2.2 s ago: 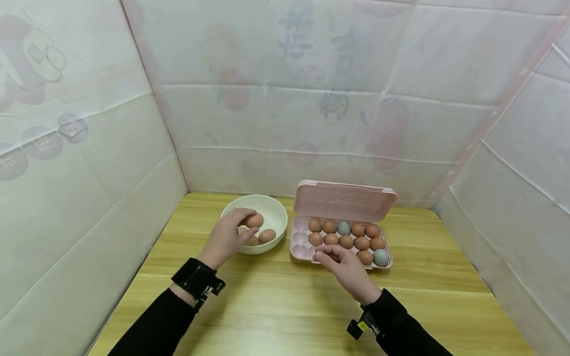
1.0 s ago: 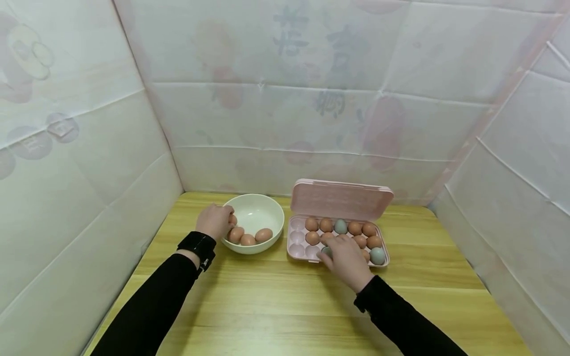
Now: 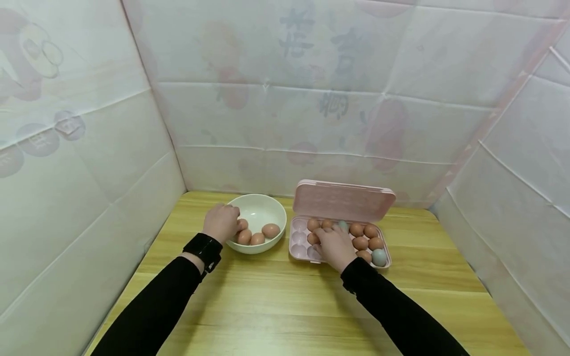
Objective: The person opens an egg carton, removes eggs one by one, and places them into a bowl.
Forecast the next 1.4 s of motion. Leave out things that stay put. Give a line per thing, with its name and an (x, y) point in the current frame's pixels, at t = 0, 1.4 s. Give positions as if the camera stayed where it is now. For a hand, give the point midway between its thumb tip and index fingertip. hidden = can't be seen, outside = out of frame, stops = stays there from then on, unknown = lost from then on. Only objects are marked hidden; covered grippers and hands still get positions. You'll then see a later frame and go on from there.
left hand: (231, 222) (272, 243)

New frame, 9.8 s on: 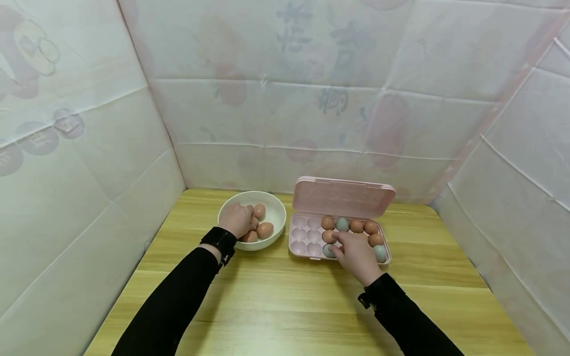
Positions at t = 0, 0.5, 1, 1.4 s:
left hand: (247, 220) (247, 222) (265, 228) (280, 249)

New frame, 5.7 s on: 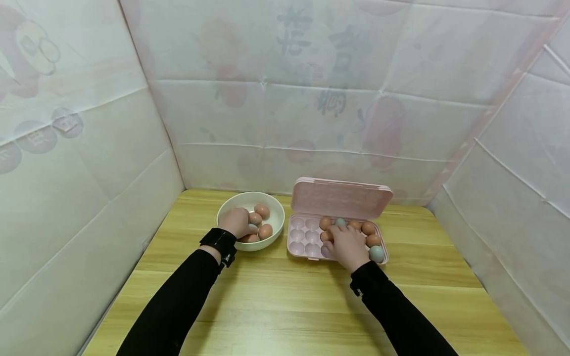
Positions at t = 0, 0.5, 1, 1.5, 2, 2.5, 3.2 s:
brown egg: (326, 236) (325, 237) (326, 237) (310, 234) (306, 241) (305, 238) (266, 218)
left hand: (249, 230) (254, 219) (280, 227) (302, 239) (307, 246) (304, 240) (265, 222)
right hand: (323, 238) (322, 237) (322, 238) (314, 231) (309, 243) (310, 241) (323, 232)

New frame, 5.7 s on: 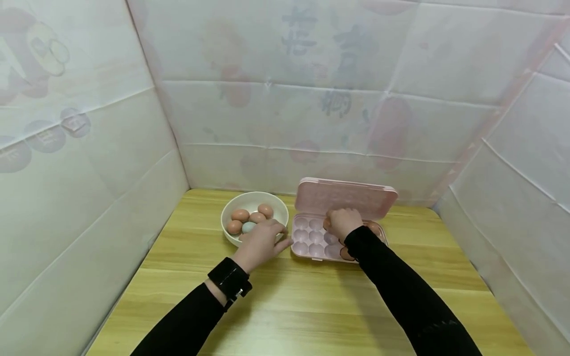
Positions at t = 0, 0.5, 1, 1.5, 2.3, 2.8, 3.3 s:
brown egg: (328, 223) (327, 223) (328, 223) (311, 229) (280, 220) (266, 212) hidden
left hand: (285, 241) (291, 250) (291, 250) (304, 236) (280, 222) (263, 217) unknown
right hand: (327, 225) (327, 226) (325, 222) (312, 228) (318, 235) (331, 237) unknown

